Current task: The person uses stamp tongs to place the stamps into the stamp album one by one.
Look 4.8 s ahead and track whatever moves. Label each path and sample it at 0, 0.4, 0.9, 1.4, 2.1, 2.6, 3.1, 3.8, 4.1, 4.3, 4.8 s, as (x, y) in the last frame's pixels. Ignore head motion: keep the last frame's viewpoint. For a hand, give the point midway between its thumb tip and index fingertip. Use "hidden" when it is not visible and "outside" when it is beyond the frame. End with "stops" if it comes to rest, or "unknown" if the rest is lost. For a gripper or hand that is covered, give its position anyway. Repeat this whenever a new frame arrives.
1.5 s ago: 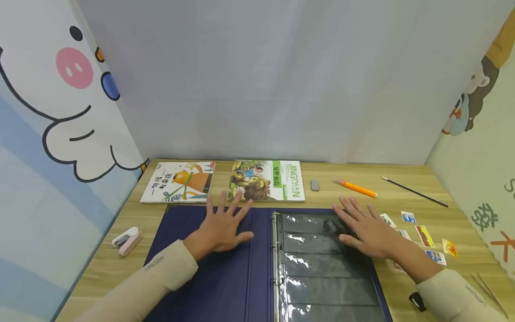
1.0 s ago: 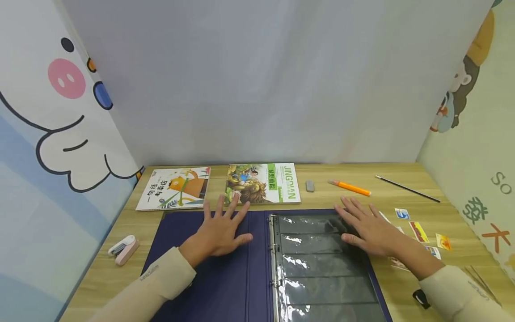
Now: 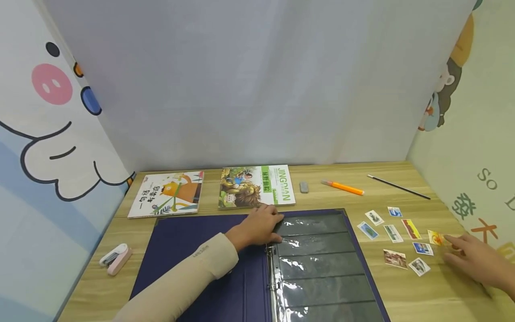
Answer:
metal stamp tongs: (469, 269) (468, 266) (461, 263) (411, 226) (385, 224) (378, 227) (353, 198) (302, 208) (299, 215) (297, 216) (291, 222)
light blue stamp: (368, 230) (368, 230) (368, 230) (368, 230) (368, 230) (366, 231) (342, 202) (296, 216) (295, 225) (294, 226) (289, 232)
right hand: (428, 241) (444, 258) (444, 256) (397, 224) (372, 222) (368, 223) (346, 198) (299, 205) (296, 210) (293, 211) (287, 217)

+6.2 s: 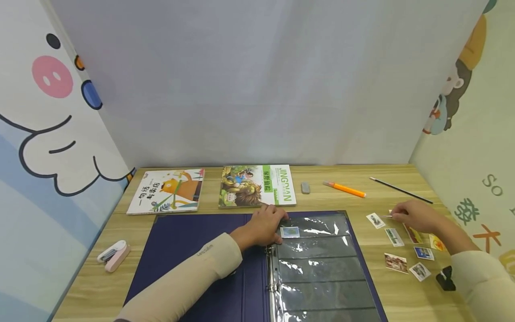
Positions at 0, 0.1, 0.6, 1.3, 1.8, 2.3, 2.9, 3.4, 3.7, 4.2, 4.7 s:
metal stamp tongs: (390, 216) (393, 217) (387, 219) (361, 201) (327, 203) (322, 216) (321, 221) (352, 209) (378, 216) (407, 227) (409, 236)
white stamp with dark motif: (376, 220) (376, 220) (374, 222) (349, 208) (317, 210) (317, 227) stops
left hand: (281, 226) (281, 226) (281, 226) (282, 226) (282, 226) (281, 226) (282, 226) (285, 233) (285, 245) stops
right hand: (380, 214) (381, 215) (377, 217) (353, 200) (322, 200) (317, 211) (317, 213) (344, 205) (370, 213) (396, 226) (400, 233)

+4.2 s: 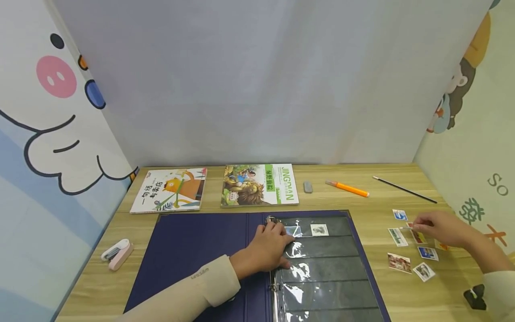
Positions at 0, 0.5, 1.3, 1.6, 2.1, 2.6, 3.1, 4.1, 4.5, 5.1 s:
metal stamp tongs: (411, 226) (413, 235) (368, 216) (340, 215) (314, 229) (307, 239) (307, 237) (412, 218) (433, 227) (431, 231)
green and white stamp: (398, 237) (398, 236) (355, 218) (329, 220) (307, 239) (304, 250) stops
right hand: (400, 225) (403, 233) (361, 213) (334, 212) (310, 224) (304, 231) (305, 229) (400, 214) (420, 223) (419, 226)

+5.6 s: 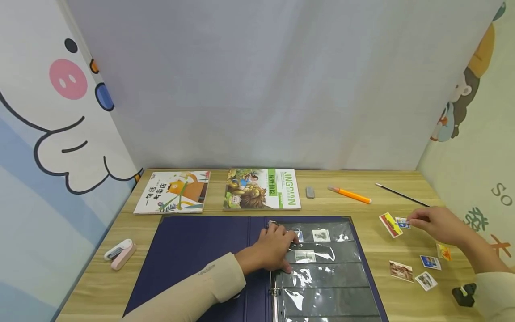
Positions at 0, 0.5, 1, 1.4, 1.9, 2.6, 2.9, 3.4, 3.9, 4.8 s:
metal stamp tongs: (406, 222) (356, 218) (336, 231) (334, 233) (336, 236) (338, 245) (342, 236) (377, 235) (411, 253) (407, 247)
yellow and red stamp: (391, 224) (343, 224) (327, 236) (326, 240) (329, 245) (334, 256) stops
reddish brown picture stamp: (401, 271) (401, 271) (401, 271) (401, 271) (401, 271) (401, 271) (401, 271) (401, 271) (401, 271) (392, 259)
left hand: (290, 251) (290, 252) (290, 252) (290, 252) (290, 251) (290, 251) (291, 251) (294, 267) (293, 276) (294, 273)
right hand: (395, 218) (349, 215) (329, 224) (327, 226) (329, 228) (332, 235) (337, 229) (369, 229) (401, 246) (396, 240)

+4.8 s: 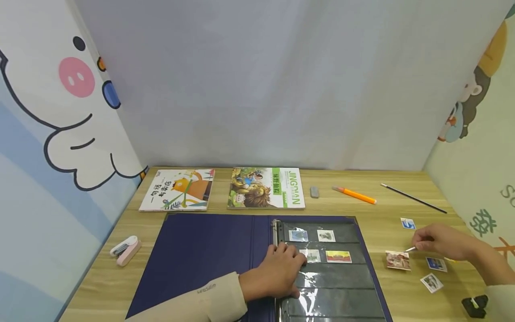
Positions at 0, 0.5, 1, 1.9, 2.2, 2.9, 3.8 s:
metal stamp tongs: (413, 249) (370, 232) (338, 239) (325, 261) (326, 259) (385, 233) (463, 264)
reddish brown picture stamp: (398, 260) (355, 242) (325, 252) (313, 278) stops
right hand: (402, 241) (363, 226) (334, 233) (322, 252) (324, 250) (378, 228) (448, 257)

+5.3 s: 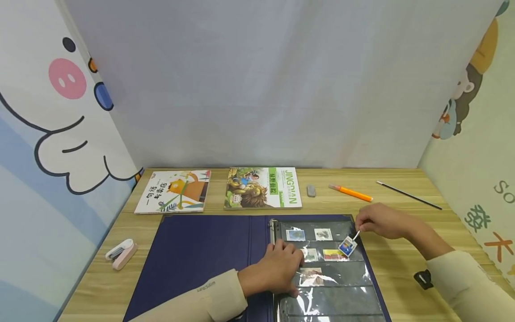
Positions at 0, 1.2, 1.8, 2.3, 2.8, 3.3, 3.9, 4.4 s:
metal stamp tongs: (356, 235) (334, 260) (350, 239) (400, 216) (418, 214) (415, 215) (403, 216) (374, 224)
dark blue stamp: (348, 246) (334, 276) stops
small blue and white stamp: (405, 220) (405, 220) (405, 220) (405, 220) (405, 220) (405, 222) (392, 225) (364, 234)
left hand: (295, 274) (294, 273) (298, 275) (298, 296) (297, 297) (301, 295) (298, 299) (296, 298)
right hand: (350, 226) (328, 248) (344, 230) (391, 211) (408, 210) (404, 211) (393, 212) (367, 220)

